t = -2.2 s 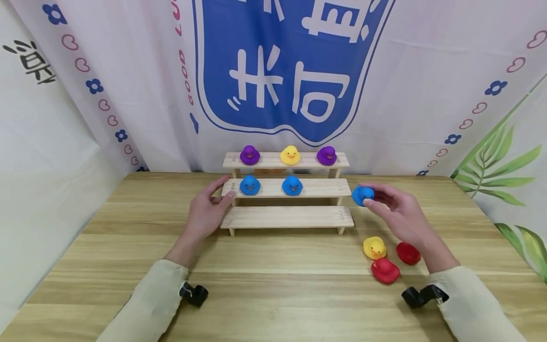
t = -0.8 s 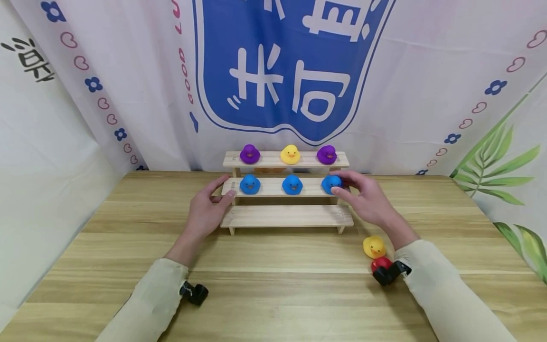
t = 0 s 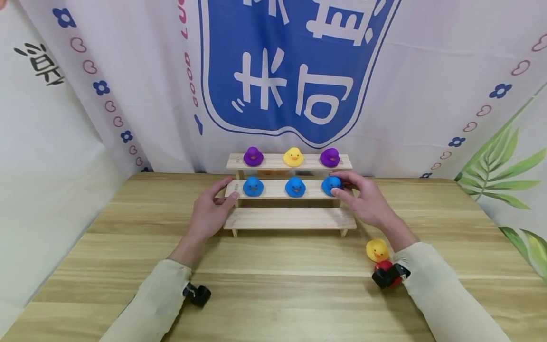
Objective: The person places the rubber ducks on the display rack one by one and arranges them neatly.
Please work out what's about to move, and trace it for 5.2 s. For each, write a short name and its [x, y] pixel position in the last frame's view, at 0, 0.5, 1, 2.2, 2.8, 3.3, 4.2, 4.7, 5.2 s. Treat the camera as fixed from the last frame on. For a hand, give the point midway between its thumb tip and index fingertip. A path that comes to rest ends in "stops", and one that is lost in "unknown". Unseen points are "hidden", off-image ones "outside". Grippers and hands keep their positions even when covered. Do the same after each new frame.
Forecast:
red rubber duck: [409, 255] [409, 255] [409, 255] [409, 255] [409, 255] [409, 255] [412, 255] [411, 252] [405, 238]
right hand: [324, 182] [324, 182] [328, 183] [363, 199] [379, 207] [386, 218] [398, 247] [398, 251] [394, 237]

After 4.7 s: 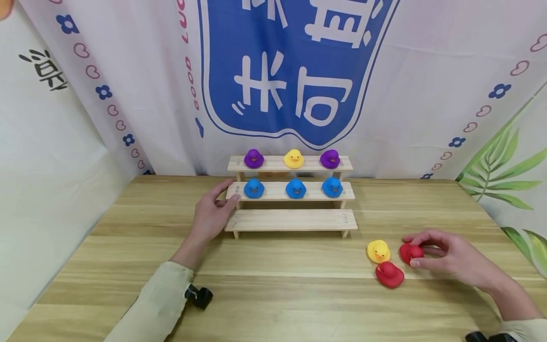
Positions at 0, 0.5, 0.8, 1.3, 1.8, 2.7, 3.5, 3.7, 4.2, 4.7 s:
red rubber duck: [411, 253] [405, 239] [397, 228] [380, 221] [362, 215] [323, 215] [288, 217] [278, 219] [264, 222] [255, 223]
right hand: [399, 252] [395, 238] [388, 227] [370, 218] [353, 212] [313, 213] [277, 214] [267, 217] [252, 220] [243, 221]

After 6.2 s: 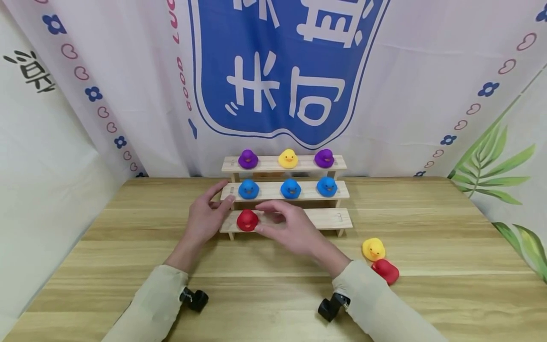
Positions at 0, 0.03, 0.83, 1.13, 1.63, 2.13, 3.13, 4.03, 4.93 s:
yellow rubber duck: [373, 250] [373, 250] [373, 250] [373, 250] [373, 250] [373, 250] [374, 244] [353, 222] [311, 221]
right hand: [248, 217] [249, 217] [294, 221] [316, 221] [344, 221] [357, 232] [362, 242] [345, 221] [303, 219]

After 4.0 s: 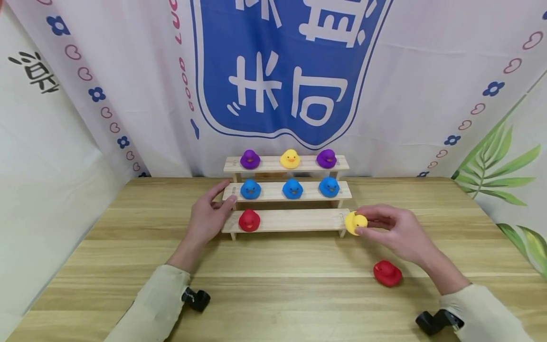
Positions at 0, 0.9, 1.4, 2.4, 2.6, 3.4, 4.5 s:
yellow rubber duck: [356, 223] [313, 222] [296, 223] [291, 220] stops
right hand: [348, 221] [305, 220] [288, 220] [282, 218] [282, 217] [285, 217] [315, 212]

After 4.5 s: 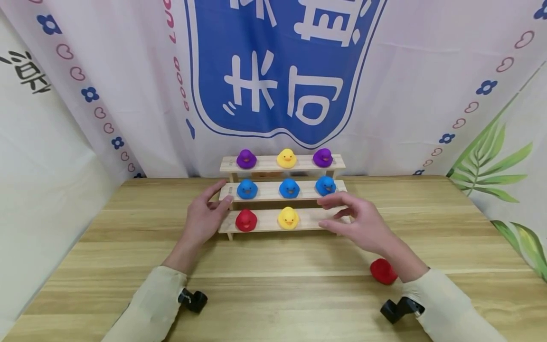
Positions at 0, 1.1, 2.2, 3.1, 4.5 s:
red rubber duck: [383, 272] [383, 272] [382, 270] [375, 253] [334, 216]
right hand: [312, 211] [355, 237] [369, 263] [363, 249] [324, 213]

